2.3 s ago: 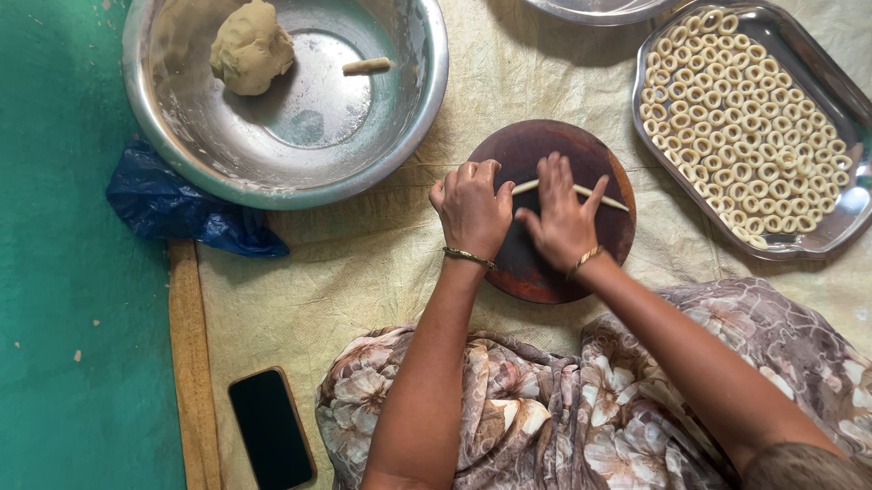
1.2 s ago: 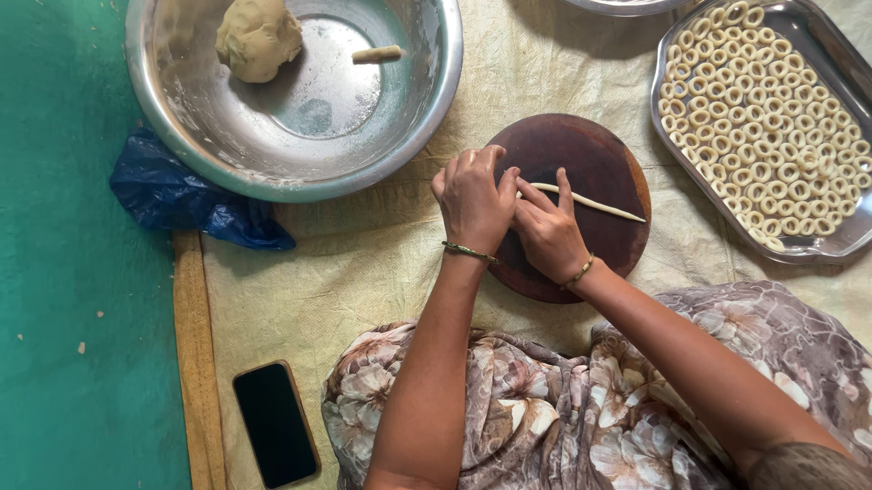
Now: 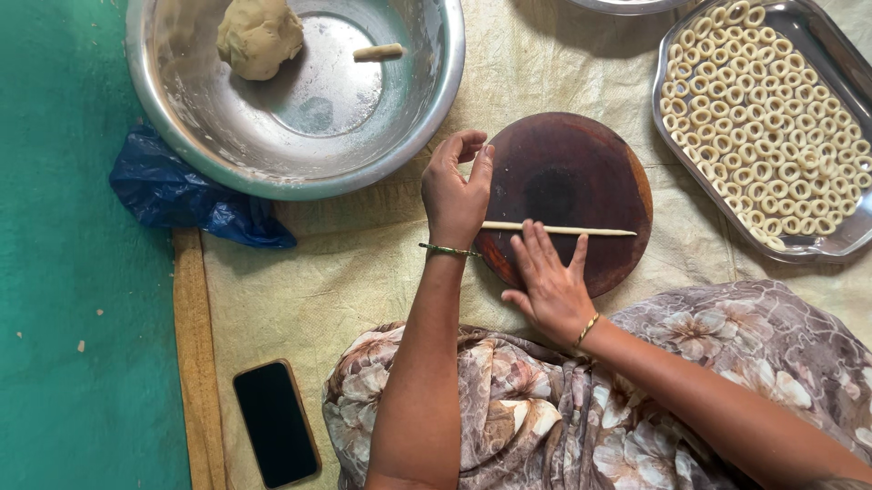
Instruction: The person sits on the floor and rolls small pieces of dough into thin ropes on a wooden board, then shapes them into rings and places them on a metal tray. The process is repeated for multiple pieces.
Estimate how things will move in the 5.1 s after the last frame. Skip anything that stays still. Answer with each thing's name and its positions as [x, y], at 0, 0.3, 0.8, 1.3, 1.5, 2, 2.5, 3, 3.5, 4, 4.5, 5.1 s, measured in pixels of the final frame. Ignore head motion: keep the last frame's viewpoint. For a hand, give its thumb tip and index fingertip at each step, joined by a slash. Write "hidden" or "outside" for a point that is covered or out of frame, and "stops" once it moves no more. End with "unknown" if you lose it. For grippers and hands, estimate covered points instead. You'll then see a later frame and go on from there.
long thin dough rope: [556, 229] [540, 186] [554, 214] [566, 182] [569, 214] [578, 234] [568, 236] [571, 233] [588, 231] [601, 236] [600, 242] [608, 246]
left hand: [489, 148]/[483, 139] [490, 149]/[483, 139] [489, 150]/[482, 138] [493, 152]/[485, 139] [509, 157]/[501, 145] [607, 232]/[603, 218] [601, 236]/[600, 217] [606, 233]/[600, 230] [614, 224]/[610, 224] [630, 221]/[632, 221] [639, 220]/[640, 222] [630, 217]/[629, 222]
right hand: [502, 290]/[519, 230] [523, 209]/[549, 151] [512, 290]/[529, 228] [480, 220]/[494, 163] [493, 282]/[498, 224] [669, 227]/[683, 230] [639, 245]/[644, 231] [652, 236]/[649, 227] [663, 242]/[658, 224] [666, 228]/[677, 217] [646, 232]/[674, 214] [646, 233]/[660, 210]

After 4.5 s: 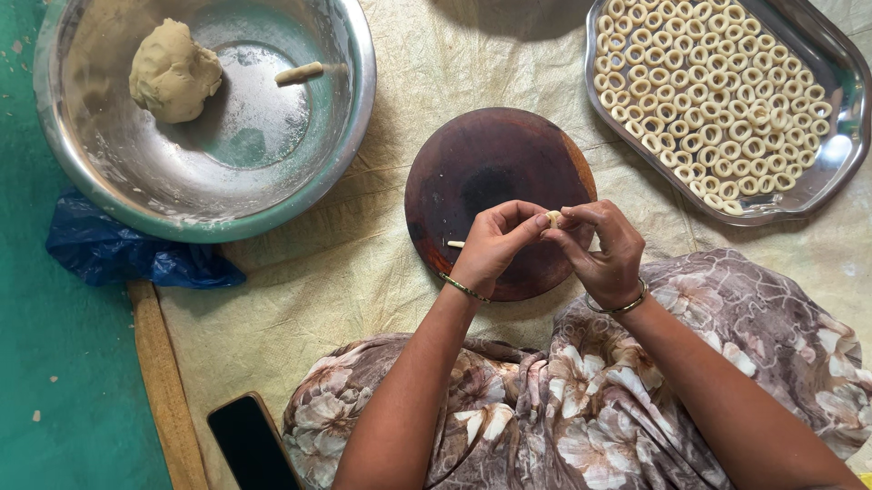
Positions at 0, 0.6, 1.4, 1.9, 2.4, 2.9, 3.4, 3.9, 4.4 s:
long thin dough rope: [501, 248] [507, 253] [499, 263] [503, 259] [502, 266] [493, 264] [489, 200] stops
left hand: [543, 218]/[549, 218] [532, 218]/[536, 221] [535, 237]/[535, 242] [527, 223]/[537, 231] [530, 239]/[529, 242] [512, 224]/[504, 221] [540, 235]/[530, 228] [535, 235]/[535, 238] [534, 237]/[535, 241]
right hand: [548, 231]/[567, 212] [544, 234]/[553, 210] [539, 244]/[541, 232] [540, 240]/[534, 215] [538, 244]/[536, 234] [547, 240]/[544, 232] [548, 232]/[543, 222] [546, 236]/[540, 226] [550, 238]/[546, 204]

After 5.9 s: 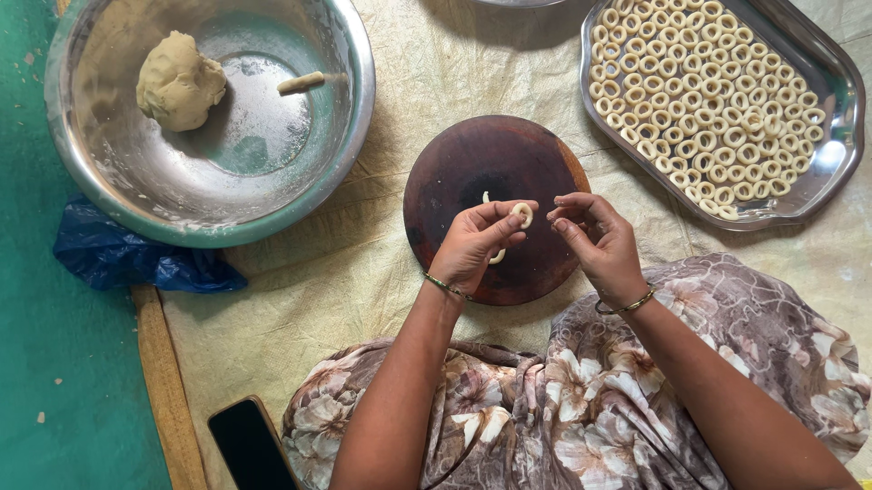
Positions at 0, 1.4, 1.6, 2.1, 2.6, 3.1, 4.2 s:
short dough piece for a ring: [522, 215] [551, 209] [547, 216] [533, 225] [539, 232] [538, 227] [536, 224]
left hand: [518, 215]/[529, 208] [536, 223]/[550, 216] [534, 221]/[535, 217] [528, 220]/[532, 222] [533, 227]/[539, 231] [529, 223]/[532, 229] [520, 216]/[519, 206]
right hand: [559, 224]/[559, 203] [553, 217]/[558, 205] [555, 218]/[552, 210] [549, 233]/[550, 199] [549, 232]/[559, 193] [543, 232]/[560, 195] [551, 219]/[565, 192]

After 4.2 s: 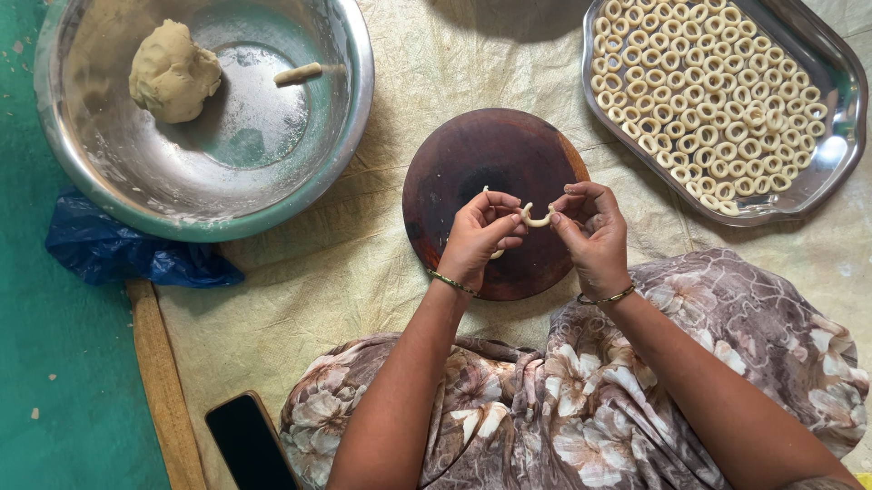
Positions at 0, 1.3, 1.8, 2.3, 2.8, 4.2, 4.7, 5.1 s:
long thin dough rope: [486, 191] [477, 202] [457, 174] [441, 200] stops
short dough piece for a ring: [537, 222] [511, 198] [511, 206] [523, 209] [511, 215] [523, 209] [526, 197] [515, 238]
left hand: [521, 214]/[520, 204] [507, 230]/[488, 219] [484, 195]/[469, 183] [506, 215]/[513, 200] [489, 194]/[487, 181] [492, 210]/[497, 208] [466, 178]/[459, 162] [462, 173]/[454, 159]
right hand: [552, 217]/[567, 190] [526, 211]/[529, 203] [520, 207]/[520, 199] [541, 206]/[538, 199] [527, 200]/[538, 181] [549, 203]/[551, 194] [482, 188]/[503, 135] [487, 243]/[498, 192]

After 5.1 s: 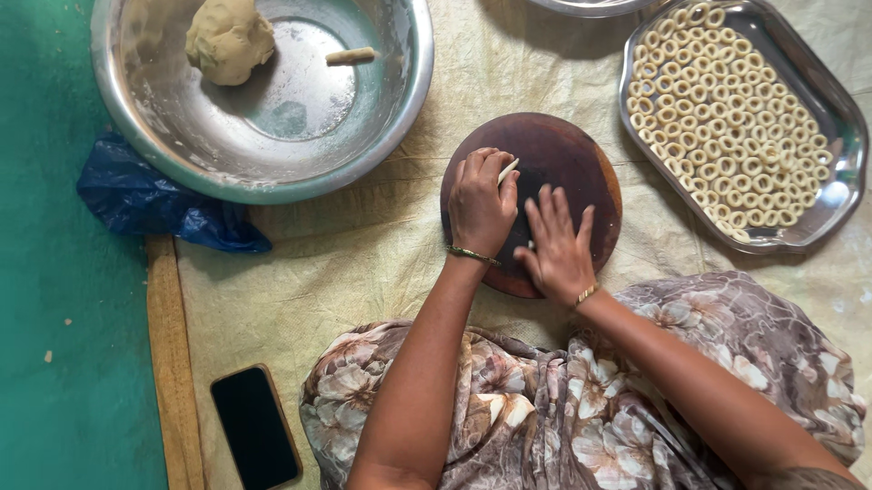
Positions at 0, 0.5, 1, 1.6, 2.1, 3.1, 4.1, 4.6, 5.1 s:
short dough piece for a ring: [545, 245] [548, 196] [551, 250] [565, 249] [595, 219] [582, 212] [577, 220] [580, 229] [579, 221]
left hand: [514, 172]/[508, 158] [509, 172]/[506, 158] [520, 177]/[515, 167] [547, 243]/[549, 239] [572, 224]/[573, 210] [570, 202]/[575, 197] [569, 203]/[574, 211] [574, 220]/[575, 225] [576, 216]/[578, 220]
right hand: [516, 247]/[534, 198] [526, 156]/[552, 108] [565, 240]/[580, 195] [581, 254]/[586, 247] [619, 232]/[617, 217] [597, 211]/[601, 199] [588, 219]/[590, 209] [593, 220]/[597, 192] [591, 221]/[589, 206]

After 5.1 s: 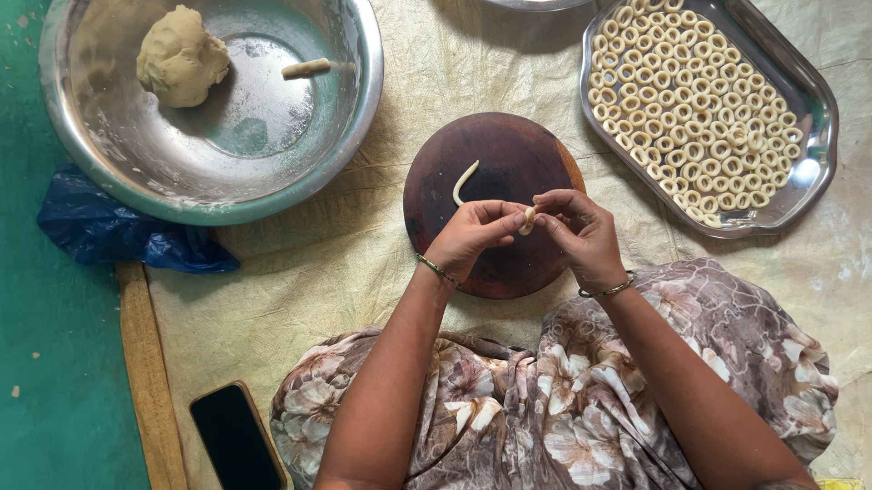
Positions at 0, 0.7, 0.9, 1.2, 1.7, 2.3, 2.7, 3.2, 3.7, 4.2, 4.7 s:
short dough piece for a ring: [527, 220] [518, 208] [517, 205] [516, 208] [533, 205] [528, 217] [525, 217] [524, 218] [524, 215] [522, 212] [570, 201]
left hand: [520, 217]/[526, 220] [512, 207]/[524, 204] [514, 212]/[523, 200] [515, 214]/[522, 202] [523, 211]/[536, 208] [524, 216]/[525, 216] [518, 212]/[525, 216] [510, 204]/[523, 211] [510, 203]/[520, 210] [503, 198]/[519, 208] [523, 209]/[527, 192]
right hand: [540, 220]/[537, 205] [544, 211]/[545, 190] [544, 213]/[545, 193] [541, 215]/[539, 198] [535, 212]/[537, 202] [531, 222]/[535, 208] [536, 222]/[532, 209] [525, 247]/[525, 207] [545, 217]/[556, 181] [538, 217]/[539, 191] [584, 203]/[585, 192]

